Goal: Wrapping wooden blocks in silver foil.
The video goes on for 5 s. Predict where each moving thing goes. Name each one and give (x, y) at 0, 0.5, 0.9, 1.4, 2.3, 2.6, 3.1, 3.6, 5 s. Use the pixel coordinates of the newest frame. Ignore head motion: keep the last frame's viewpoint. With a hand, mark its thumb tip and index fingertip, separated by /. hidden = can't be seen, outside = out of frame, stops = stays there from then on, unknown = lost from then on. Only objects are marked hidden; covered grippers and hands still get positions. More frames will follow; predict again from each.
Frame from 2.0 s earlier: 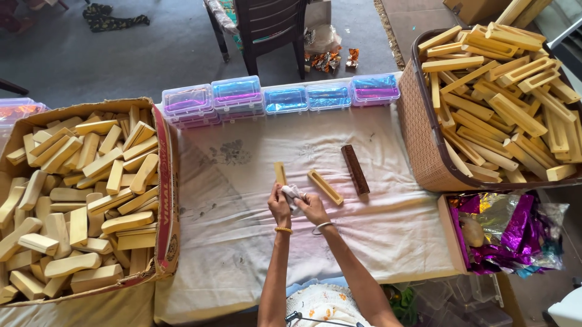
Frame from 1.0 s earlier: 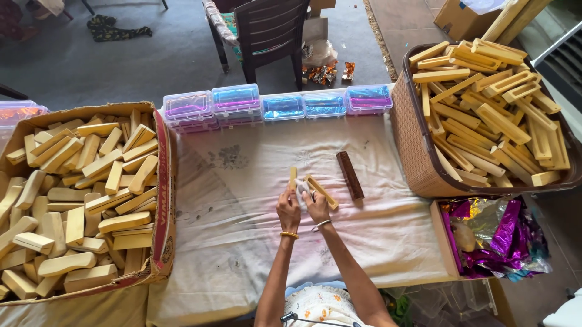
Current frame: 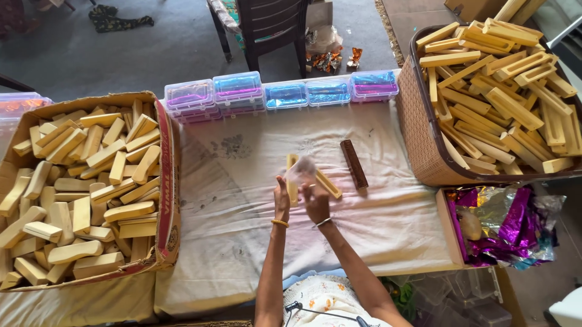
light wooden block with a groove: (292, 180) (305, 199) (309, 198) (306, 199) (315, 188) (310, 171) (318, 197) (315, 204) (327, 191)
small white cloth: (301, 170) (314, 185) (317, 190) (313, 192) (334, 186) (333, 182) (333, 188) (338, 186) (313, 200)
left hand: (277, 178)/(293, 178) (308, 191)/(307, 196) (312, 208)/(308, 200) (308, 211)/(307, 199) (313, 201)/(314, 191) (305, 183)/(309, 173) (314, 200)/(306, 211) (309, 205)/(302, 221) (313, 203)/(312, 214)
right hand: (304, 184)/(301, 182) (316, 179)/(314, 170) (326, 177)/(321, 185) (315, 180)/(317, 192) (345, 170)/(331, 173) (348, 174)/(331, 160) (345, 172)/(337, 174) (355, 172)/(339, 170) (322, 179)/(326, 182)

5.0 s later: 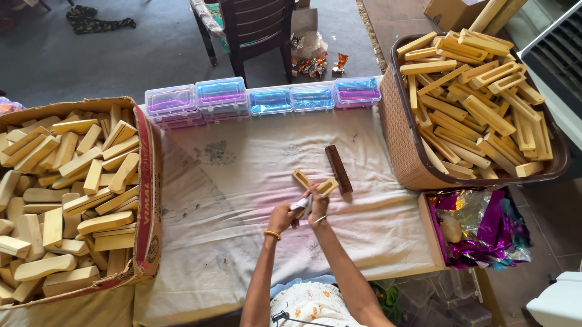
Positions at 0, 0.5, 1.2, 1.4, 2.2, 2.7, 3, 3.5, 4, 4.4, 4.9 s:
light wooden block with a groove: (316, 195) (298, 215) (305, 207) (306, 206) (298, 176) (307, 184) (299, 181) (301, 186) (301, 189) (302, 192) (297, 199)
small white cloth: (302, 204) (323, 196) (327, 182) (327, 181) (299, 188) (318, 182) (299, 192) (306, 188) (307, 186) (308, 185) (316, 184)
left hand: (302, 207)/(301, 218) (289, 215)/(286, 230) (298, 208)/(298, 223) (301, 206)/(303, 221) (299, 199)/(293, 202) (304, 201)/(300, 193) (284, 194)/(287, 192) (281, 193)/(288, 196) (284, 194)/(289, 202) (291, 196)/(294, 201) (282, 198)/(289, 207)
right hand: (311, 183)/(314, 186) (324, 177)/(320, 184) (325, 176)/(316, 182) (316, 178)/(313, 186) (296, 189)/(297, 182) (315, 180)/(311, 180) (297, 193)/(299, 189) (299, 193)/(303, 189) (305, 190)/(308, 189) (310, 189)/(309, 188) (317, 187)/(317, 183)

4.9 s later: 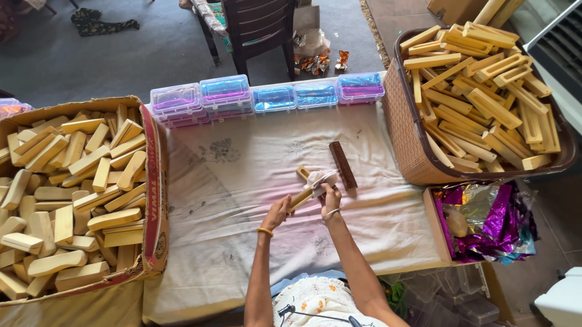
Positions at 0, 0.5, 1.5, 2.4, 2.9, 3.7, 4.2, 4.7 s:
light wooden block with a groove: (303, 195) (305, 184) (294, 189) (281, 193) (280, 188) (301, 188) (288, 198) (297, 196)
small white cloth: (321, 180) (310, 184) (303, 192) (296, 196) (315, 189) (317, 196) (314, 190) (316, 196)
left hand: (288, 194)/(294, 203) (302, 208)/(298, 199) (281, 186)/(277, 175) (268, 185)/(263, 179) (255, 184)/(254, 181) (288, 185)/(284, 176) (276, 185)/(279, 195) (290, 186)/(289, 190)
right hand: (323, 183)/(323, 179) (307, 188)/(306, 186) (302, 196)/(305, 184) (298, 203)/(300, 192) (327, 181)/(310, 174) (331, 182)/(319, 185) (306, 192)/(325, 172) (326, 179)/(307, 193)

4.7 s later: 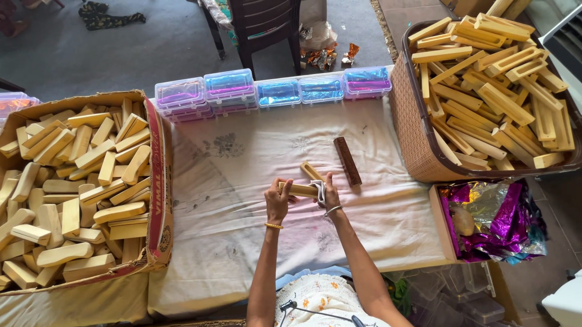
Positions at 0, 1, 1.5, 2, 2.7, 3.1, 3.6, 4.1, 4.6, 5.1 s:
light wooden block with a groove: (300, 190) (299, 195) (288, 189) (294, 190) (293, 191) (291, 190) (289, 192) (292, 194) (286, 177) (294, 197)
small white cloth: (319, 191) (321, 191) (312, 188) (298, 187) (296, 190) (309, 193) (307, 196) (303, 195) (297, 191) (293, 175)
left hand: (293, 180)/(292, 184) (283, 179)/(291, 193) (272, 179)/(273, 179) (292, 182)/(293, 179) (289, 181)/(290, 183) (277, 179)/(280, 176) (270, 178)/(271, 175) (283, 181)/(283, 178) (293, 183)/(277, 168) (272, 184)/(298, 174)
right hand: (330, 174)/(310, 188) (319, 189)/(325, 181) (312, 183)/(311, 185) (298, 192)/(301, 180) (295, 194)/(299, 185) (306, 196)/(311, 187) (307, 199)/(309, 191) (300, 196)/(301, 188) (304, 188)/(304, 182) (293, 178)/(293, 163)

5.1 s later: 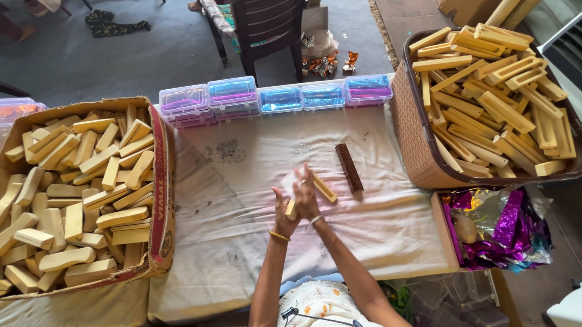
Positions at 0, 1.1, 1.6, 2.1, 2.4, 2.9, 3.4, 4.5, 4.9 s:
light wooden block with a groove: (294, 203) (286, 202) (284, 197) (295, 197) (292, 176) (305, 190) (310, 202) (272, 187) (290, 180)
small white cloth: (293, 181) (286, 184) (287, 183) (308, 178) (295, 181) (315, 184) (322, 181) (306, 181) (295, 205)
left hand: (272, 189)/(297, 180) (282, 192)/(295, 183) (263, 189)/(288, 182) (284, 195)/(301, 192) (295, 192)/(292, 178) (304, 204)/(308, 190) (296, 200)/(304, 206) (270, 191)/(276, 185) (284, 191)/(291, 185)
right hand: (292, 183)/(293, 169) (288, 192)/(282, 183) (283, 185)/(287, 177) (317, 168)/(311, 169) (303, 187)/(303, 175) (311, 179)/(303, 182) (330, 175)/(325, 180) (307, 188)/(308, 184) (298, 200)/(298, 195)

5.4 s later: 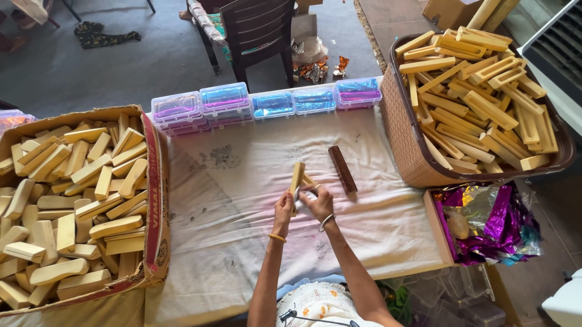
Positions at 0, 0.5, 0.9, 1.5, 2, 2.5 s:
light wooden block with a groove: (296, 181) (300, 185) (302, 189) (279, 184) (278, 202) (285, 192)
small white cloth: (299, 194) (309, 191) (315, 186) (284, 210) (281, 192) (289, 193)
left hand: (288, 192)/(295, 187) (290, 193)/(296, 188) (295, 195)/(302, 191) (275, 193)/(283, 194) (270, 197)/(284, 202) (271, 196)/(286, 211)
right hand: (298, 197)/(300, 193) (303, 191)/(306, 186) (311, 182)/(315, 179) (284, 205)/(287, 202) (287, 200)/(290, 199) (286, 204)/(279, 199)

